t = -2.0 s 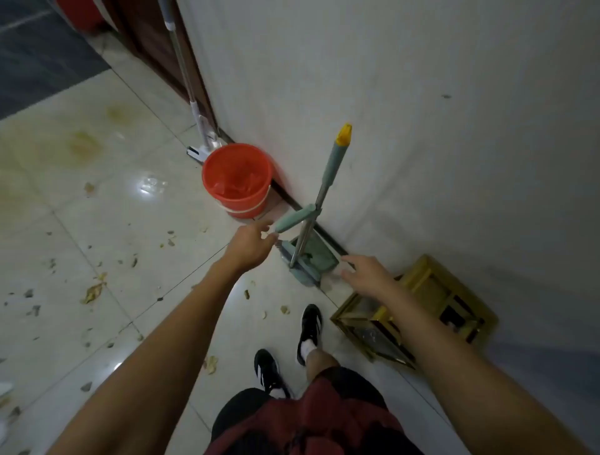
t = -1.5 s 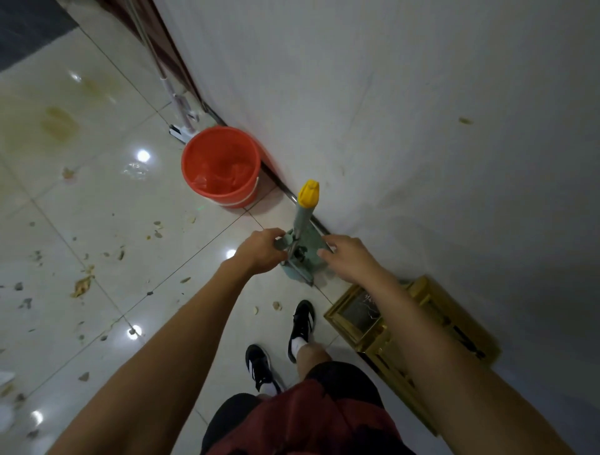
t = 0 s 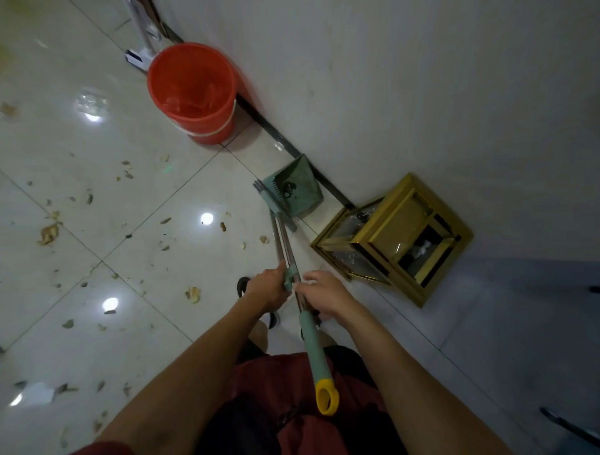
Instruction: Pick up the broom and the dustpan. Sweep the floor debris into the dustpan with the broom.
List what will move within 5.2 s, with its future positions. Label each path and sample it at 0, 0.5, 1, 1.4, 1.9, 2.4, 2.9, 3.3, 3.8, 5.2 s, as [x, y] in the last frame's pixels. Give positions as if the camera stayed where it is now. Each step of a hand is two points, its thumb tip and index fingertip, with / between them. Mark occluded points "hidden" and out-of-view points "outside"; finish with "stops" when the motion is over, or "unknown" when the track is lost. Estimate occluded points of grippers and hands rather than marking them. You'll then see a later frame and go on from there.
green broom with yellow tip: [292, 267] [309, 271] [306, 257] [287, 249] [293, 238] [292, 243] [284, 244] [253, 259] [192, 292] [250, 274]
green long-handled dustpan: [291, 192] [300, 199] [270, 189] [228, 204] [262, 286] [244, 304] [205, 308] [141, 317] [88, 332] [168, 362]
left hand: [290, 289]/[284, 259] [305, 294]/[302, 265] [304, 285]/[299, 260] [281, 288]/[278, 270] [243, 333]/[242, 310] [233, 359]/[223, 343] [190, 352]/[187, 341] [122, 364]/[123, 352] [71, 380]/[71, 360] [148, 409]/[147, 405]
right hand: [295, 283]/[300, 279] [323, 311]/[318, 312] [325, 300]/[321, 303] [316, 294]/[312, 283] [324, 289]/[321, 289] [331, 299]/[327, 294] [313, 299]/[313, 291] [262, 322]/[271, 305] [184, 347]/[184, 340] [267, 326]/[278, 324]

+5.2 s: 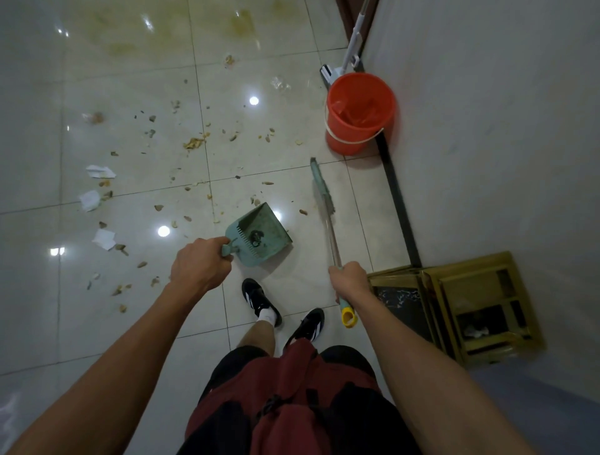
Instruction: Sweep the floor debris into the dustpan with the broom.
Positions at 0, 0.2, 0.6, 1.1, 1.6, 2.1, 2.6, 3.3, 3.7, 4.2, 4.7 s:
green broom with yellow tip: [332, 235] [340, 237] [320, 230] [249, 200] [197, 187] [259, 214] [213, 240] [89, 233] [42, 264] [32, 314] [61, 306]
green long-handled dustpan: [257, 236] [255, 233] [227, 212] [177, 196] [151, 207] [184, 225] [152, 261] [51, 301] [22, 324] [39, 353] [48, 369]
peel and paper scraps: [159, 178] [159, 178] [159, 178] [107, 138] [98, 140] [137, 162] [119, 184] [59, 195] stops
left hand: [229, 253]/[228, 251] [226, 251]/[226, 247] [201, 235]/[203, 227] [156, 224]/[160, 215] [134, 234]/[135, 231] [173, 257]/[173, 253] [143, 297]/[142, 297] [47, 339]/[52, 336] [37, 361]/[36, 351] [64, 376]/[58, 380] [81, 388]/[76, 393]
right hand: [331, 269]/[337, 277] [342, 276]/[343, 277] [320, 253]/[321, 255] [246, 233]/[249, 235] [217, 217]/[211, 213] [267, 240]/[261, 239] [227, 263]/[223, 260] [115, 253]/[109, 251] [77, 271]/[77, 267] [66, 299]/[67, 298] [94, 278]/[102, 275]

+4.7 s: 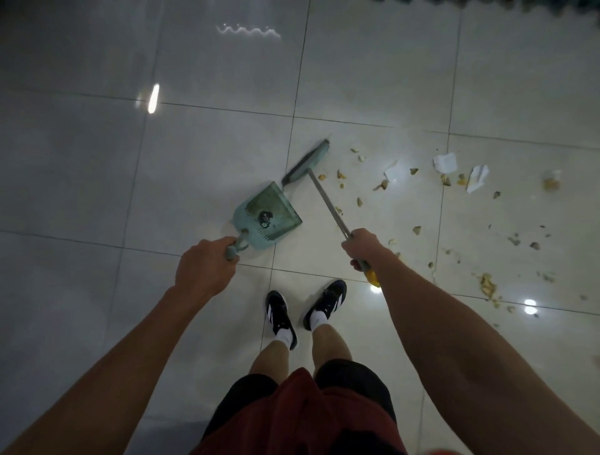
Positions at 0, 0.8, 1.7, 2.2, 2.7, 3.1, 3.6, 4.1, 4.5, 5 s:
green broom with yellow tip: [330, 206] [377, 270] [431, 344] [461, 370] [474, 336] [405, 237] [354, 145] [378, 99] [401, 126] [440, 185]
green long-handled dustpan: [266, 218] [294, 277] [370, 368] [378, 379] [403, 346] [324, 243] [289, 130] [324, 68] [352, 75] [379, 98]
peel and paper scraps: [436, 225] [458, 258] [521, 331] [524, 335] [451, 232] [451, 232] [451, 232] [451, 232] [496, 156] [488, 190]
left hand: [237, 254]/[235, 242] [263, 294]/[266, 285] [335, 371]/[337, 366] [349, 374]/[351, 376] [368, 332]/[364, 338] [276, 240]/[273, 246] [250, 140]/[248, 143] [289, 71]/[287, 72] [320, 67]/[319, 62] [360, 80]/[361, 80]
right hand: [348, 244]/[350, 247] [414, 331]/[409, 319] [471, 405]/[465, 388] [498, 426]/[492, 414] [505, 397]/[500, 384] [436, 299]/[436, 292] [379, 197]/[379, 195] [401, 141]/[401, 139] [419, 176]/[415, 174] [444, 234]/[442, 234]

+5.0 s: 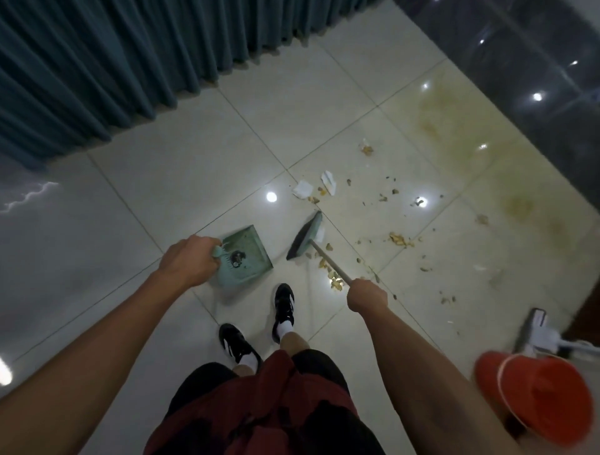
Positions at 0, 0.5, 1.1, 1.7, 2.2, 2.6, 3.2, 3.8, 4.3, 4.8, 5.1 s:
green broom with yellow tip: [326, 258] [328, 259] [284, 191] [302, 148] [350, 164] [365, 196] [369, 199] [387, 124] [395, 80] [400, 102] [394, 126]
green long-handled dustpan: [240, 257] [257, 255] [219, 204] [253, 131] [309, 125] [330, 132] [335, 137] [348, 77] [371, 45] [378, 54] [383, 65]
peel and paper scraps: [354, 239] [356, 231] [356, 231] [356, 231] [377, 184] [380, 202] [358, 269] [358, 269] [358, 269] [413, 151] [411, 161]
left hand: [216, 260]/[217, 257] [231, 253]/[233, 251] [186, 208]/[183, 211] [227, 130]/[222, 129] [284, 113]/[282, 113] [312, 116]/[312, 116] [324, 111]/[324, 112] [337, 61]/[336, 61] [352, 35]/[349, 33] [367, 37]/[365, 36] [372, 47]/[370, 47]
right hand: [360, 292]/[357, 287] [358, 305]/[356, 298] [314, 228]/[312, 225] [327, 177]/[326, 176] [363, 201]/[363, 199] [369, 232]/[368, 234] [357, 236]/[358, 239] [378, 162]/[377, 164] [395, 107]/[398, 109] [398, 131]/[395, 135] [387, 153]/[384, 158]

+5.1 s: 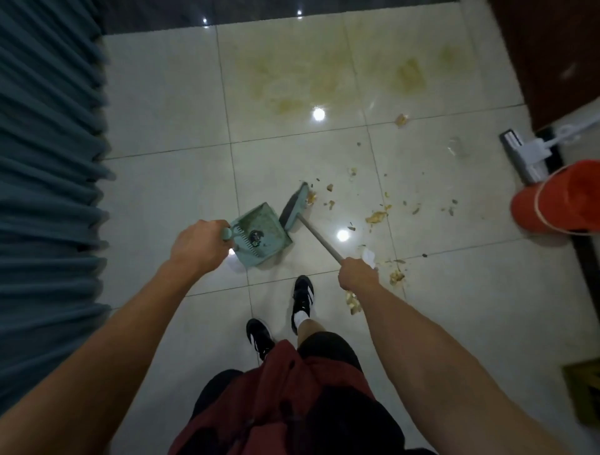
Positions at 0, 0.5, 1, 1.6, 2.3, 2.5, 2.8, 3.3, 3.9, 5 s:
green broom with yellow tip: [318, 236] [366, 297] [362, 279] [329, 183] [375, 173] [386, 192] [392, 229] [390, 240] [374, 224] [398, 129]
green long-handled dustpan: [257, 236] [280, 273] [286, 280] [270, 201] [325, 150] [334, 154] [334, 161] [335, 177] [311, 166] [349, 107]
peel and paper scraps: [372, 253] [373, 299] [372, 263] [372, 263] [376, 262] [374, 262] [372, 271] [372, 273] [377, 264] [377, 264]
left hand: [229, 240]/[226, 239] [257, 269]/[255, 260] [261, 267]/[260, 263] [242, 200]/[242, 199] [299, 147]/[299, 143] [306, 143]/[306, 141] [319, 147]/[320, 145] [321, 150]/[322, 150] [300, 147]/[302, 145] [328, 92]/[323, 90]
right hand: [350, 276]/[348, 274] [386, 345]/[387, 338] [376, 334]/[377, 328] [351, 227]/[350, 224] [395, 214]/[393, 213] [398, 238]/[397, 237] [393, 272]/[394, 274] [377, 287]/[378, 289] [367, 265]/[372, 262] [399, 173]/[396, 176]

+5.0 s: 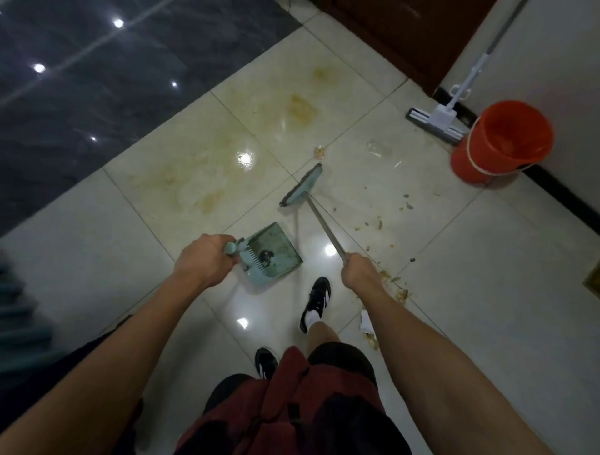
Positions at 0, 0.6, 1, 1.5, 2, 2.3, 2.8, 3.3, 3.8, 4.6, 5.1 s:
green broom with yellow tip: [322, 222] [320, 189] [351, 215] [376, 268] [373, 264] [368, 222] [348, 137] [345, 117] [374, 159] [387, 228] [390, 171]
green long-handled dustpan: [267, 255] [274, 199] [289, 205] [307, 224] [307, 224] [299, 201] [296, 138] [304, 105] [323, 116] [335, 165] [338, 135]
peel and paper scraps: [380, 300] [380, 300] [380, 300] [374, 303] [374, 304] [374, 304] [374, 304] [374, 304] [374, 292] [381, 265] [378, 236]
left hand: [238, 256]/[233, 257] [244, 205]/[241, 206] [262, 203]/[258, 202] [288, 209]/[287, 207] [288, 205]/[286, 204] [270, 184]/[262, 183] [267, 130]/[262, 131] [269, 104]/[267, 105] [296, 108]/[292, 109] [327, 143]/[326, 142] [321, 114]/[317, 113]
right hand: [349, 266]/[347, 264] [346, 224]/[343, 227] [367, 259]/[368, 262] [386, 320]/[389, 318] [381, 314]/[377, 315] [368, 270]/[369, 269] [362, 174]/[358, 178] [363, 142]/[361, 147] [387, 195]/[383, 200] [381, 270]/[385, 269] [387, 218]/[387, 220]

